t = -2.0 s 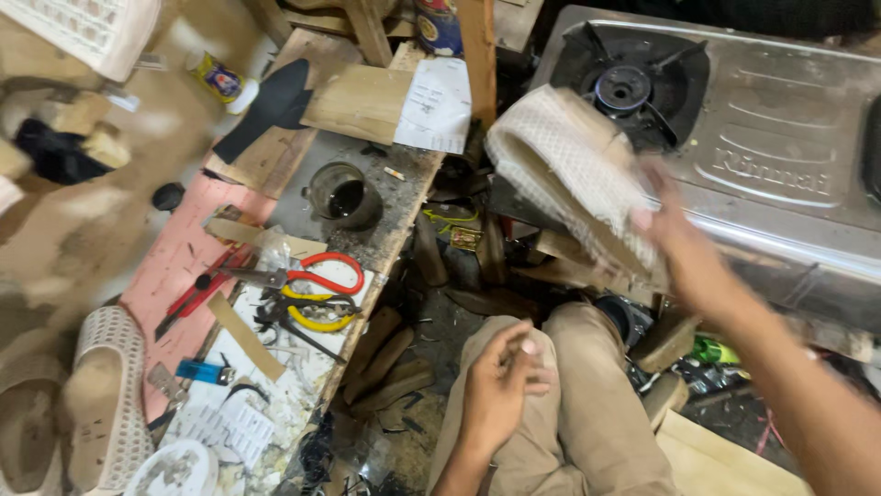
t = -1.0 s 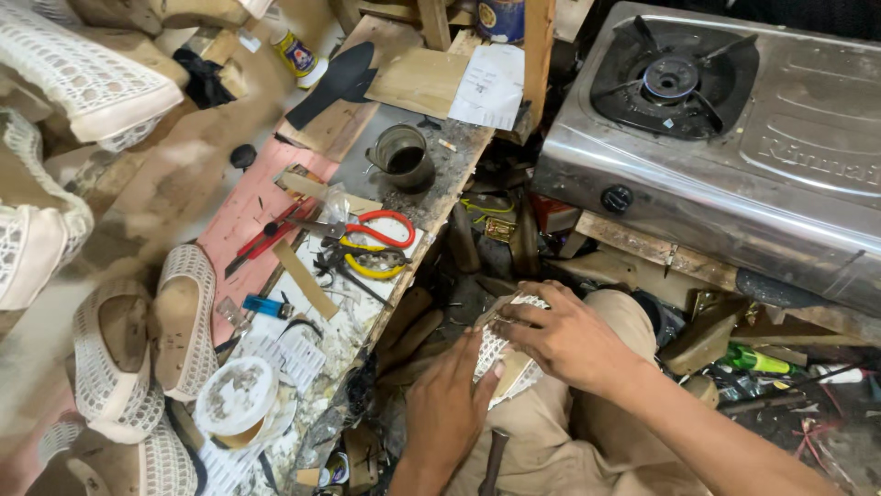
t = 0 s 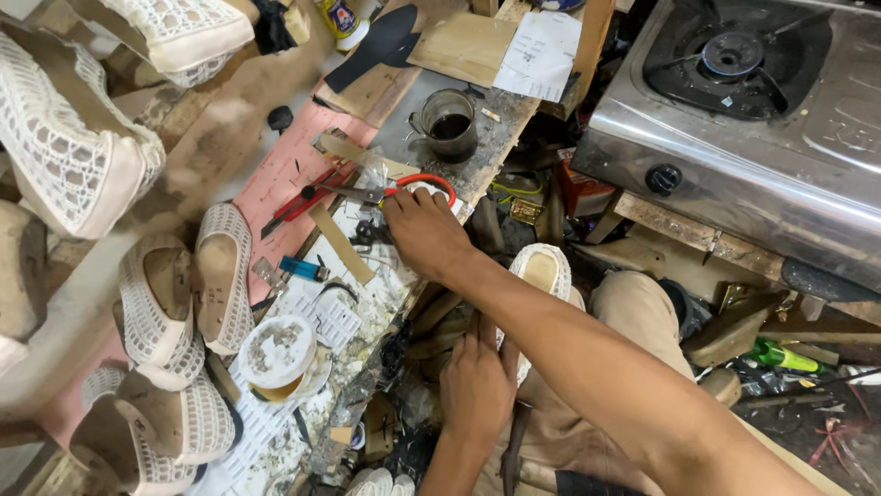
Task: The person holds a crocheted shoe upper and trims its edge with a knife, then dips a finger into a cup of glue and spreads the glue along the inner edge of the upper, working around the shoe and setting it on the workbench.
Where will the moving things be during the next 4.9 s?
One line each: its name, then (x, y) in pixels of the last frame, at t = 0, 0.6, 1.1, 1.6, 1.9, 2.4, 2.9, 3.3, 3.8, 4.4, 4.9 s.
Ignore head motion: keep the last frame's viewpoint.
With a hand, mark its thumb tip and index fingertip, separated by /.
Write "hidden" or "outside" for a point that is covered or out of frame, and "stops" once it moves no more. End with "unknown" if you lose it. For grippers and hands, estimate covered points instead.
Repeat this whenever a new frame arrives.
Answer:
white crocheted shoe on a last: (534, 296) (534, 319) (547, 298) (510, 332) (502, 332) (534, 348) (522, 333) (572, 319) (521, 333) (503, 372) (499, 350)
dark metal pincers: (372, 234) (599, 281) (550, 312) (532, 314) (568, 355) (585, 390) (582, 399) (585, 370) (543, 358) (563, 214) (451, 209)
left hand: (514, 337)/(484, 306) (509, 316)/(502, 291) (537, 323)/(512, 283) (510, 292)/(502, 269) (521, 286)/(505, 255) (519, 331)/(509, 292) (544, 295)/(528, 251) (566, 329)/(559, 270) (549, 282)/(521, 248) (472, 399)/(435, 369) (492, 359)/(477, 334)
right hand: (399, 228)/(387, 205) (583, 291)/(584, 287) (589, 337)/(581, 329) (577, 337)/(565, 330) (601, 387)/(585, 374) (591, 412)/(590, 413) (577, 410)/(552, 420) (589, 359)/(568, 383) (539, 377)/(536, 369) (555, 235)/(563, 218) (486, 240)/(475, 209)

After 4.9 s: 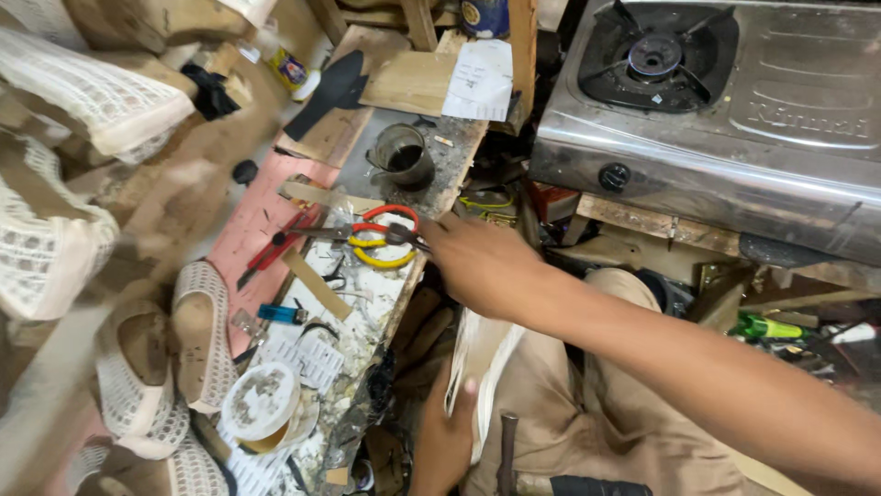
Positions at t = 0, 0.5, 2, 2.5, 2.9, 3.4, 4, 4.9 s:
white crocheted shoe on a last: (482, 365) (534, 299) (514, 318) (531, 316) (561, 325) (598, 322) (626, 339) (616, 338)
dark metal pincers: (406, 238) (544, 338) (533, 302) (612, 397) (687, 487) stops
cobbler's hammer with black-wrapped handle: (540, 484) (540, 484) (540, 484) (540, 484) (540, 484) (540, 484) outside (640, 374)
left hand: (475, 375)/(459, 352) (510, 361)/(497, 309) (493, 300)/(491, 274) (525, 310)/(516, 271) (569, 353)/(554, 286) (567, 356)/(543, 299) (583, 372)/(557, 316) (581, 377)/(550, 321)
right hand: (448, 261)/(434, 233) (576, 369)/(565, 345) (552, 327)/(544, 307) (630, 452)/(619, 416) (582, 326)/(571, 290) (641, 372)/(653, 337) (825, 418)/(804, 385) (632, 390)/(623, 367)

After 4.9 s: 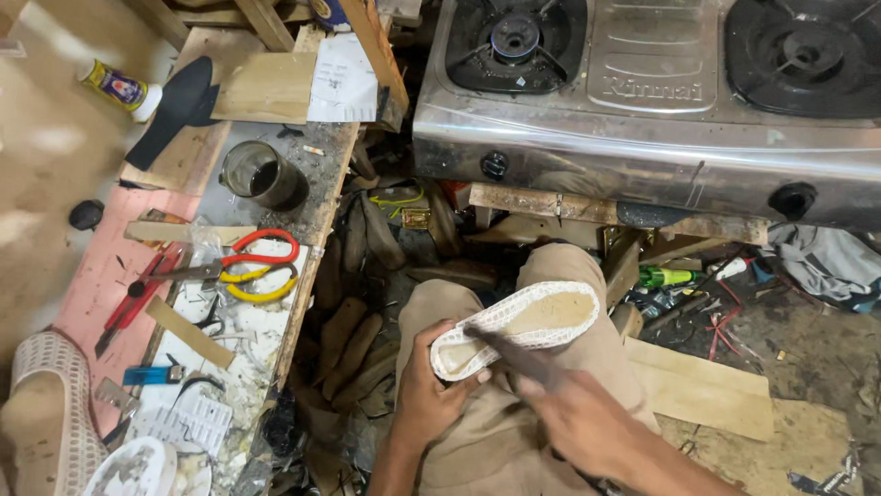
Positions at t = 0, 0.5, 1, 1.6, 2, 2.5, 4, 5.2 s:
white crocheted shoe on a last: (515, 328) (510, 324) (499, 324) (527, 216) (537, 16) (539, 274) (528, 335) (515, 327)
cobbler's hammer with black-wrapped handle: (530, 365) (593, 364) (511, 430) stops
left hand: (487, 373)/(451, 323) (481, 346)/(453, 319) (471, 348)/(442, 309) (456, 273)/(471, 247) (505, 290)/(500, 269) (467, 292)/(403, 238) (450, 333)/(449, 307) (467, 325)/(450, 297)
right hand: (531, 379)/(526, 354) (589, 384)/(579, 353) (549, 357)/(544, 289) (542, 276)/(575, 214) (539, 90)/outside (580, 236)/(552, 265) (487, 358)/(468, 317) (482, 354)/(479, 266)

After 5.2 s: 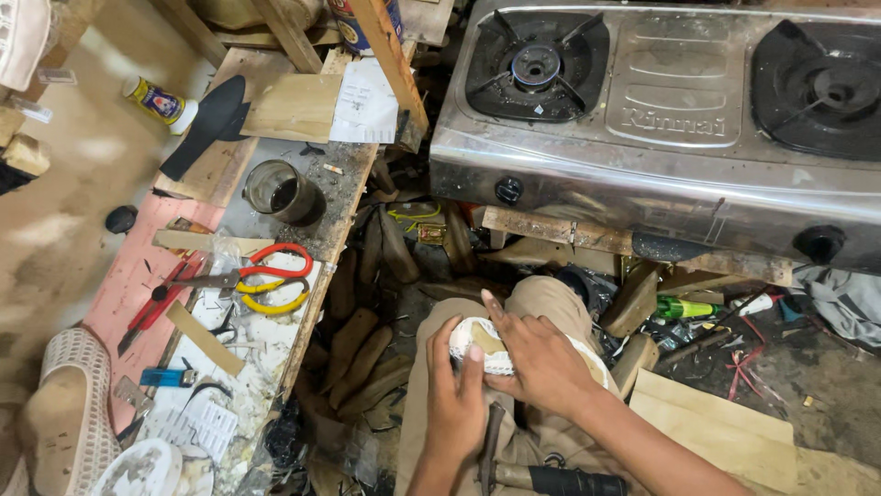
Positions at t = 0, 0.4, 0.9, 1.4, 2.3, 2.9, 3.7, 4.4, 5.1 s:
white crocheted shoe on a last: (523, 354) (521, 355) (463, 433) (469, 435) (463, 448) (437, 385) (555, 361) (551, 359) (557, 370)
cobbler's hammer with black-wrapped handle: (526, 477) (526, 477) (526, 477) (526, 477) (526, 477) (609, 487) outside (590, 464) (608, 399)
left hand: (474, 350)/(460, 320) (497, 349)/(461, 314) (427, 344)/(466, 369) (432, 343)/(452, 361) (424, 362)/(448, 374) (417, 376)/(386, 302) (521, 407)/(498, 342) (511, 402)/(488, 343) (520, 394)/(502, 340)
right hand: (489, 379)/(491, 291) (496, 371)/(488, 290) (498, 386)/(482, 357) (477, 394)/(460, 385) (472, 395)/(457, 380) (526, 486)/(537, 420) (762, 409)/(767, 350) (583, 458)/(572, 453) (600, 429)/(608, 392)

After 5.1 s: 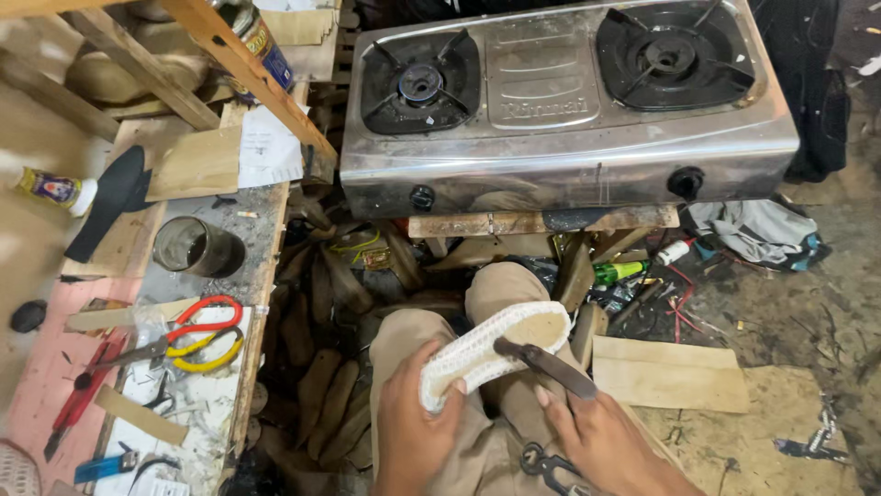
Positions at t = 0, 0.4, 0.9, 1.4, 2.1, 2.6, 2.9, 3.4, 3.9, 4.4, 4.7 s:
white crocheted shoe on a last: (493, 353) (493, 343) (483, 371) (327, 422) (338, 411) (291, 419) (293, 416) (363, 364) (443, 423) (403, 411) (414, 363)
dark metal pincers: (552, 470) (552, 470) (519, 453) (511, 402) (385, 430) (479, 167) (517, 128) (505, 121) (515, 126) (526, 131) (533, 134)
cobbler's hammer with black-wrapped handle: (551, 369) (623, 342) (545, 408) (484, 459) stops
narrow tan cardboard strip: (140, 415) (140, 415) (140, 415) (140, 415) (140, 415) (140, 415) (140, 415) (140, 415) (140, 415) (116, 390) (369, 284)
left hand: (465, 385)/(438, 338) (495, 375)/(466, 314) (537, 357)/(530, 309) (201, 400)/(296, 357) (339, 393)/(358, 371) (217, 402)/(259, 375) (208, 411)/(254, 370) (392, 412)/(357, 355) (441, 427)/(441, 402) (394, 395)/(374, 370) (394, 401)/(359, 352)
right hand: (547, 398)/(549, 362) (586, 360)/(578, 375) (518, 465)/(526, 451) (518, 440)/(520, 422) (408, 457)/(401, 445) (490, 178)/(496, 171) (525, 137)/(557, 105) (508, 124)/(520, 101) (164, 424)/(164, 403) (174, 395)/(167, 384) (399, 288)/(394, 277)

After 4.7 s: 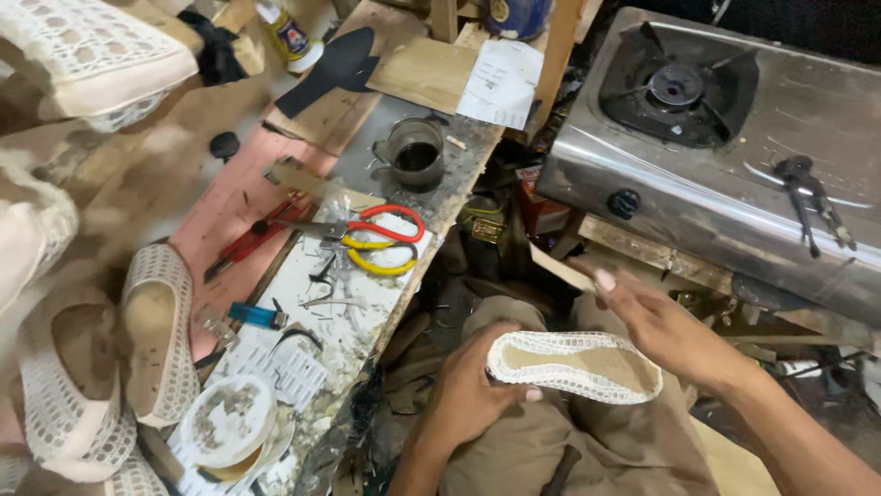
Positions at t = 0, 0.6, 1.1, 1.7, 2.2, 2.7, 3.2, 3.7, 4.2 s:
white crocheted shoe on a last: (574, 366) (605, 377) (593, 379) (582, 364) (580, 366) (594, 380) (572, 340) outside outside
cobbler's hammer with black-wrapped handle: (560, 473) (560, 473) (565, 492) (702, 443) (755, 425) (721, 393) (763, 390) (794, 197) hidden
narrow tan cardboard strip: (562, 269) (590, 375) (601, 376) (587, 361) (582, 364) (598, 378) (606, 323) hidden hidden
left hand: (539, 392)/(514, 327) (578, 375)/(556, 344) (547, 371)/(533, 343) (530, 358)/(517, 334) (526, 362)/(512, 336) (550, 378)/(535, 339) (600, 387)/(577, 307) outside/(441, 454) outside/(427, 451)
right hand: (599, 289)/(580, 273) (613, 379)/(618, 352) outside/(539, 483) (703, 493)/(695, 455) (709, 438)/(722, 380) (732, 438)/(727, 401) (756, 432)/(770, 381) (792, 242)/(805, 209) unknown

